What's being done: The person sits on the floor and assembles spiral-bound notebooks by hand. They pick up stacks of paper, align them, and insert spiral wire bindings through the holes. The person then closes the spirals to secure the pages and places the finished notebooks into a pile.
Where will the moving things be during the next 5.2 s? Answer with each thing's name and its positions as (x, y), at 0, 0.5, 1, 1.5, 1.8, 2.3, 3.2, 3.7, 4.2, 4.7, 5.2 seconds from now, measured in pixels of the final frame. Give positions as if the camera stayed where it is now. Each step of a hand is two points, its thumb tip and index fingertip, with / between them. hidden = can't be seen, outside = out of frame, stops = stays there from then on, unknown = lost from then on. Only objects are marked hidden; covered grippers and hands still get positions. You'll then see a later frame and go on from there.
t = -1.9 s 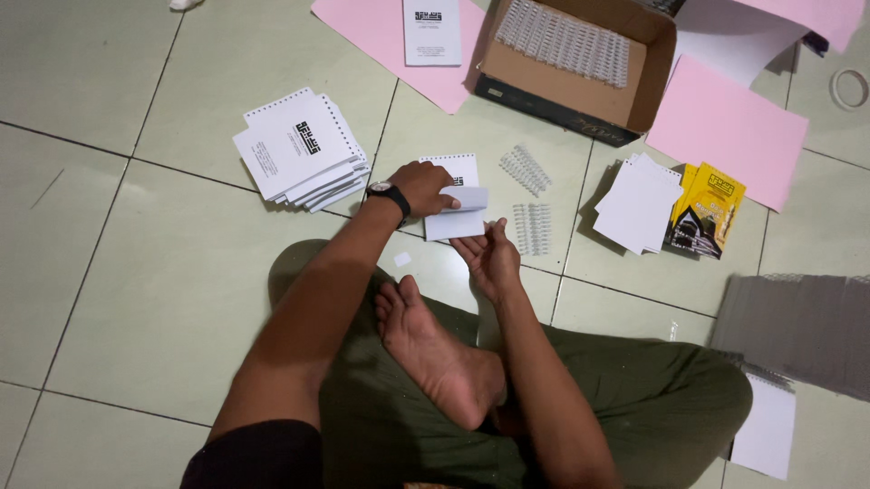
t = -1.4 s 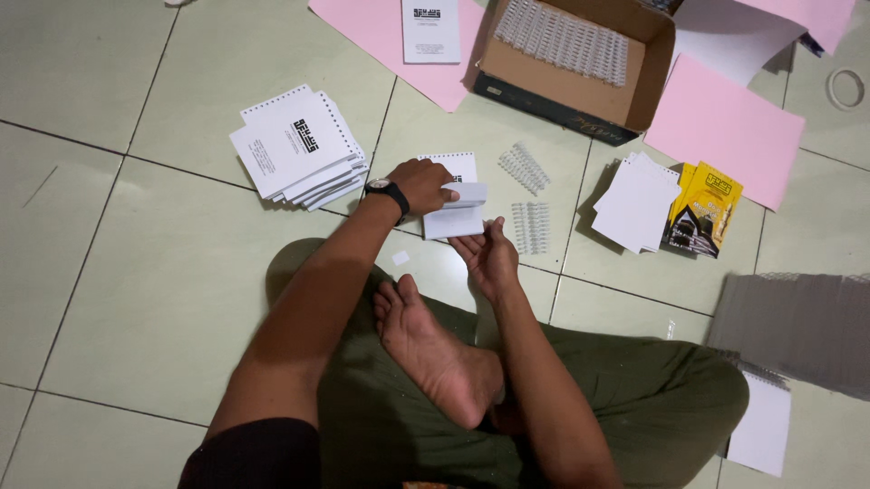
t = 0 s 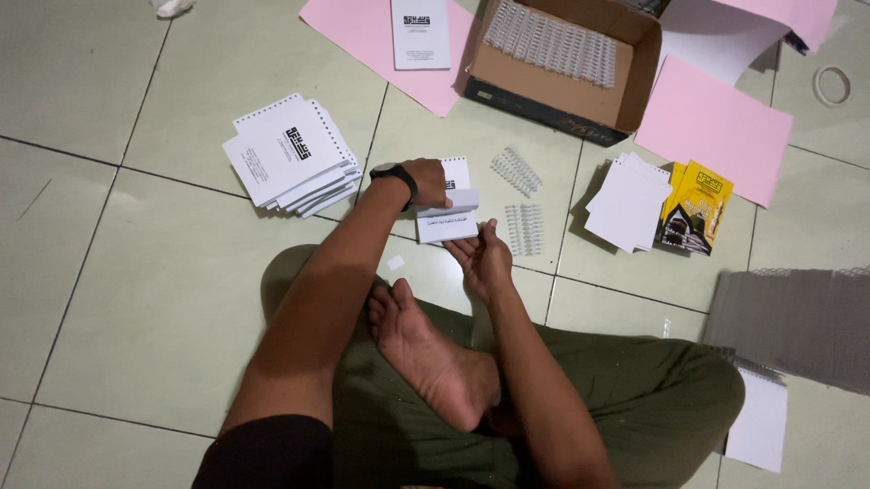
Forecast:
white punched paper stack with black logo: (446, 192) (446, 191) (447, 191) (448, 192) (449, 194) (442, 197) (473, 171) (446, 189) (453, 189) (307, 151) (270, 141)
left hand: (455, 208)/(435, 196) (457, 208)/(438, 191) (455, 210)/(437, 194) (455, 209)/(436, 194) (454, 211)/(443, 197) (443, 242)/(440, 229) (429, 268)/(429, 256) (429, 191)/(418, 166) (432, 192)/(420, 172) (295, 156)/(268, 142) (259, 159)/(227, 136)
right hand: (495, 220)/(473, 228) (494, 219)/(470, 227) (493, 219)/(468, 225) (494, 219)/(468, 225) (479, 216)/(462, 228) (467, 199)/(482, 206) (496, 184)/(494, 190) (476, 198)/(478, 179) (470, 200)/(474, 183) (345, 162)/(349, 132) (305, 144)/(308, 124)

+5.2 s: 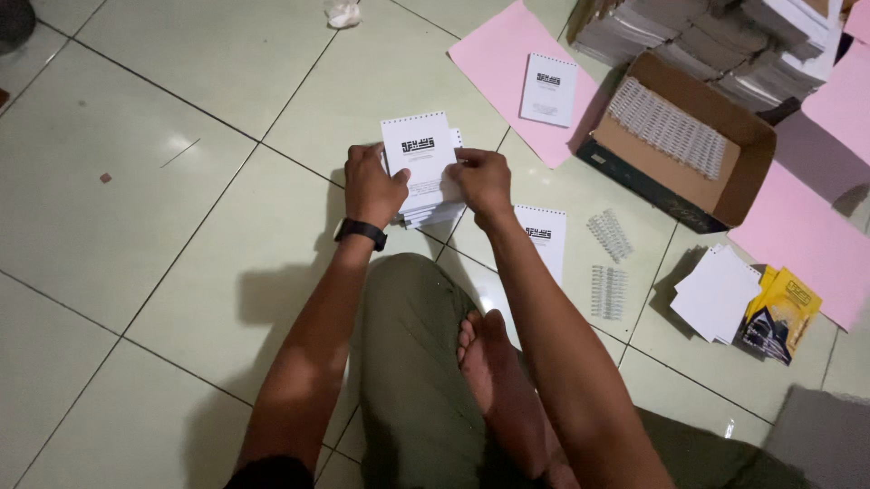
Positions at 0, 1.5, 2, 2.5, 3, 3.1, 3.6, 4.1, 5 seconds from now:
white punched paper stack with black logo: (540, 244) (571, 238) (563, 239) (537, 278) (417, 159) (418, 159) (429, 161) (521, 206) (521, 206)
left hand: (405, 173)/(382, 146) (544, 233)/(543, 218) (534, 237)/(534, 225) (511, 262)/(517, 238) (385, 153)/(365, 137) (384, 157)/(363, 139) (374, 157)/(350, 139) (550, 331)/(541, 338) (431, 200)/(439, 186)
right hand: (449, 170)/(454, 153) (574, 247)/(587, 225) (560, 252)/(566, 239) (565, 254)/(562, 233) (464, 147)/(461, 143) (465, 148)/(463, 144) (477, 147)/(484, 144) (612, 369)/(607, 355) (603, 343)/(596, 328)

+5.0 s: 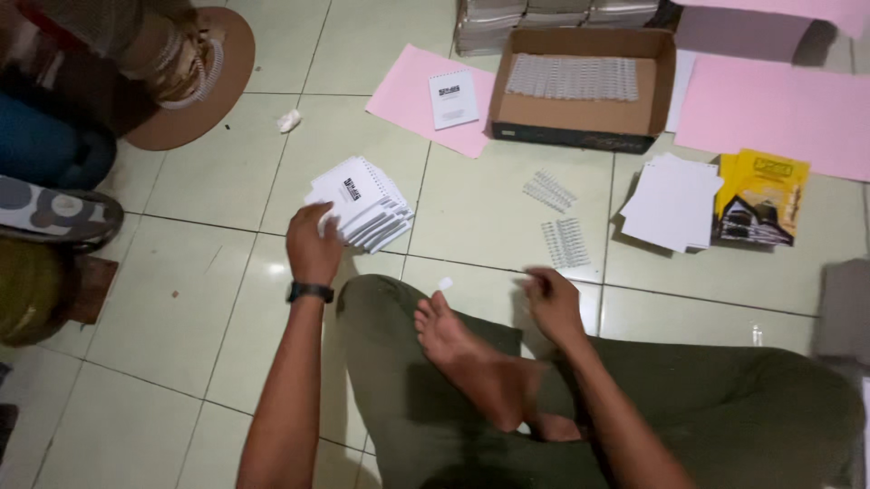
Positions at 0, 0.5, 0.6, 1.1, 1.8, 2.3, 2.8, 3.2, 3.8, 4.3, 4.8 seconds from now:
white punched paper stack with black logo: (345, 196) (330, 188) (328, 188) (321, 186) (416, 203) (480, 192) (504, 201) (557, 264) (535, 244) (510, 240) (496, 250)
yellow printed cover: (761, 198) (761, 198) (761, 198) (761, 198) (761, 198) (761, 198) (761, 198) (761, 198) (752, 198) (760, 204) (550, 255)
left hand: (332, 219)/(332, 206) (340, 221)/(349, 206) (348, 219)/(349, 205) (358, 220)/(340, 195) (434, 205)/(424, 192) (481, 212)/(477, 202) (502, 224)/(492, 215) (542, 275)/(539, 265) (535, 253)/(531, 237) (528, 250)/(521, 236) (526, 270)/(527, 238)
right hand: (532, 282)/(527, 271) (385, 183)/(385, 178) (377, 182)/(385, 180) (365, 187)/(373, 184) (449, 220)/(467, 166) (505, 219)/(507, 212) (546, 247)/(565, 202) (757, 233)/(749, 205) (763, 241)/(739, 220) (755, 237)/(746, 232) (543, 287)/(539, 282)

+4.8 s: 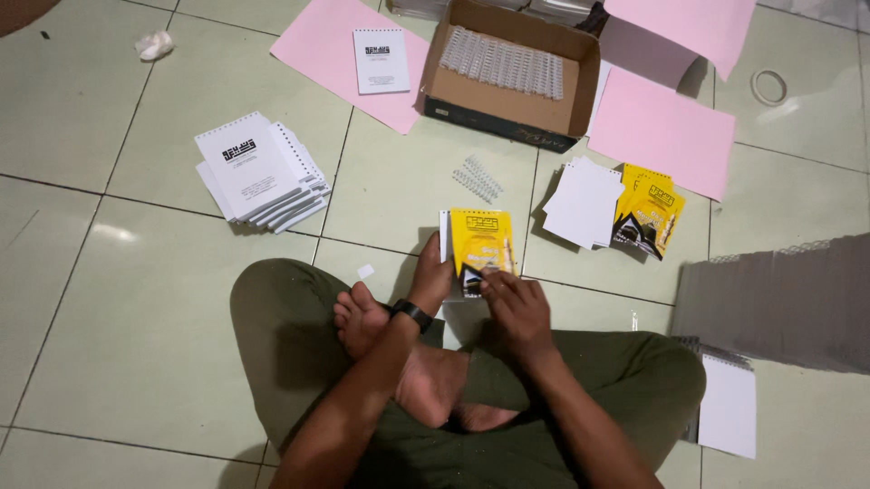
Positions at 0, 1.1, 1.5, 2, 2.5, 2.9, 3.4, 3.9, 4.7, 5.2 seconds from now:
white punched paper stack with black logo: (447, 254) hidden hidden hidden (455, 210) (407, 188) (404, 188) (407, 191) (435, 249) (400, 326)
yellow printed cover: (481, 253) (465, 252) (460, 250) (437, 239) hidden hidden hidden hidden hidden hidden
blank white punched cover sheet: (583, 202) (583, 202) (588, 200) (478, 251) (458, 216) (411, 197) (409, 197) (411, 200) (438, 250) (400, 324)
left hand: (458, 267)/(461, 234) (462, 248)/(456, 233) (460, 246)/(448, 229) (441, 221)/(441, 227) (441, 216)/(421, 190) (395, 195)/(378, 175) (390, 194)/(380, 178) (391, 196)/(379, 169) (421, 238)/(410, 222) (391, 311)/(364, 282)
right hand: (482, 290)/(479, 285) (531, 265)/(536, 242) (587, 241)/(581, 222) (490, 288)/(472, 268) (463, 228)/(472, 197) (418, 204)/(427, 187) (413, 202)/(433, 174) (421, 205)/(422, 196) (452, 268)/(456, 248) (515, 251)/(522, 245)

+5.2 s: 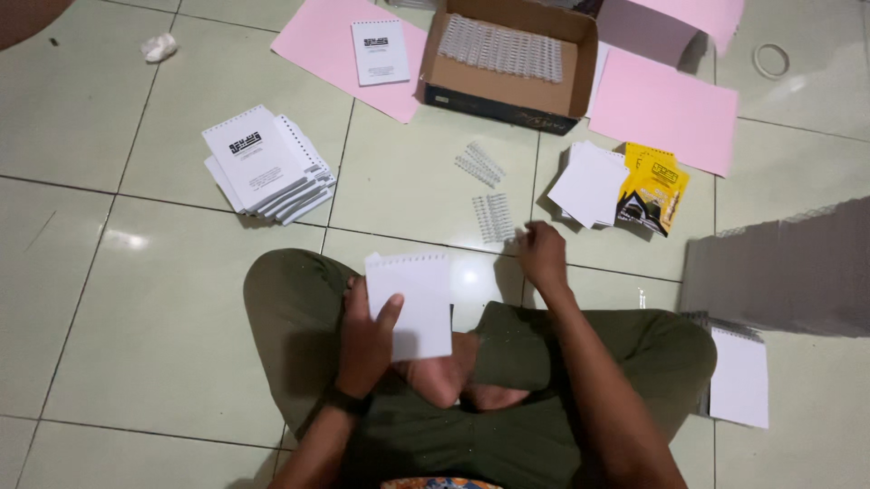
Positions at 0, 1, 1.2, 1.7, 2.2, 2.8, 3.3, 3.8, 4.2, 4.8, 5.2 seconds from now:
white punched paper stack with black logo: (409, 307) (400, 336) (394, 339) (402, 344) (455, 356) (504, 411) (513, 422) (513, 430) (516, 436) (510, 423) (513, 415)
blank white punched cover sheet: (409, 307) (400, 336) (394, 339) (402, 344) (455, 356) (504, 411) (513, 422) (513, 430) (516, 436) (510, 423) (513, 418)
white spiral wire binding: (502, 217) (502, 217) (502, 217) (447, 234) (575, 302) (515, 347) (531, 359) (533, 364) (530, 366) (533, 368) (539, 372)
left hand: (399, 292)/(372, 267) (386, 325)/(355, 287) (380, 326)/(351, 283) (386, 330)/(351, 292) (440, 342)/(429, 324) (500, 391)/(501, 359) (504, 404)/(500, 381) (501, 420)/(509, 375) (501, 421)/(498, 401) (499, 417)/(502, 379) (499, 418)/(503, 381)
right hand: (520, 233)/(527, 227) (514, 233)/(519, 223) (491, 234)/(488, 210) (468, 231)/(470, 215) (568, 303)/(575, 287) (514, 360)/(510, 328) (518, 365)/(521, 349) (517, 393)/(507, 345) (509, 375)/(516, 375) (518, 371)/(517, 374) (522, 376)/(521, 373)

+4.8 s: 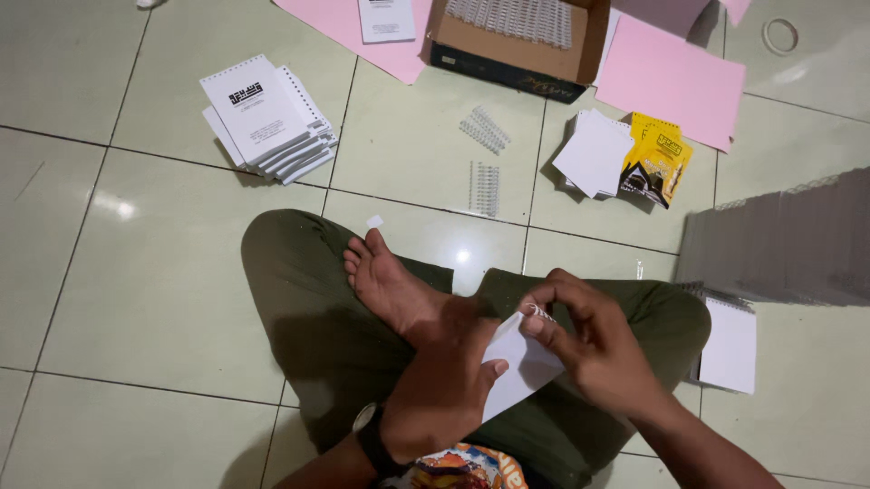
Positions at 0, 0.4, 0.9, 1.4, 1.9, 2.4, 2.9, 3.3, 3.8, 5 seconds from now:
white punched paper stack with black logo: (514, 368) (517, 360) (520, 358) (512, 373) (504, 372) (500, 371) (494, 358) (489, 351) (486, 351) (502, 367)
blank white punched cover sheet: (514, 368) (517, 363) (520, 367) (512, 379) (504, 375) (500, 374) (494, 361) (489, 356) (486, 355) hidden
white spiral wire binding: (540, 314) (546, 317) (551, 342) (538, 345) (530, 334) (527, 341) (518, 326) (516, 323) (515, 325) (533, 366)
left hand: (503, 363)/(506, 329) (502, 364)/(508, 330) (490, 370)/(510, 340) (491, 373)/(509, 356) (488, 368)/(497, 338) (479, 372)/(489, 340) (479, 352)/(491, 310) (471, 346)/(480, 310) (466, 348)/(477, 316) (467, 386)/(502, 359)
right hand: (524, 317)/(523, 321) (528, 321)/(527, 319) (536, 348)/(538, 341) (526, 357)/(526, 345) (519, 346)/(531, 338) (531, 353)/(547, 346) (529, 345)/(535, 327) (533, 347)/(528, 320) (536, 343)/(548, 333) (548, 374)/(530, 351)

